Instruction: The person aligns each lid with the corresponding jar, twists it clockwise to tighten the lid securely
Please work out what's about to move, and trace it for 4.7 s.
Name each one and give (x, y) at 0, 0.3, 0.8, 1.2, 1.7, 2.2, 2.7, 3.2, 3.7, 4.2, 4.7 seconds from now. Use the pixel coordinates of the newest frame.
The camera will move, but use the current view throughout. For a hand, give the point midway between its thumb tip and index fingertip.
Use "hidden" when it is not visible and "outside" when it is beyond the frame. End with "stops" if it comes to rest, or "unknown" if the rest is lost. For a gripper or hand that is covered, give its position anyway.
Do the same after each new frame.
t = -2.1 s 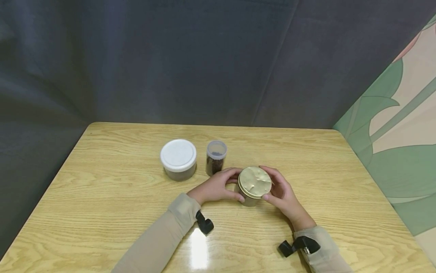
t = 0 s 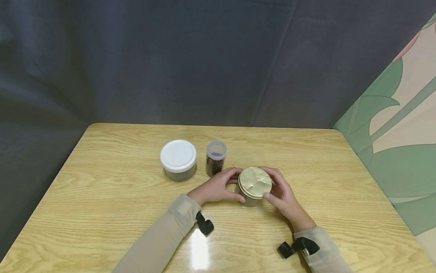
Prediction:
gold metal lid: (255, 182) (255, 182) (255, 182) (255, 182) (256, 182) (255, 182) (255, 182) (255, 181) (255, 178) (254, 170) (253, 164)
wide clear jar with dark contents: (251, 195) (252, 195) (252, 195) (252, 195) (252, 194) (252, 195) (251, 195) (252, 194) (252, 191) (250, 183) (250, 177)

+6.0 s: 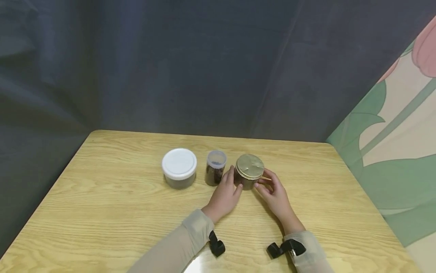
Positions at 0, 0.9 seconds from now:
left hand: (242, 175) (234, 193)

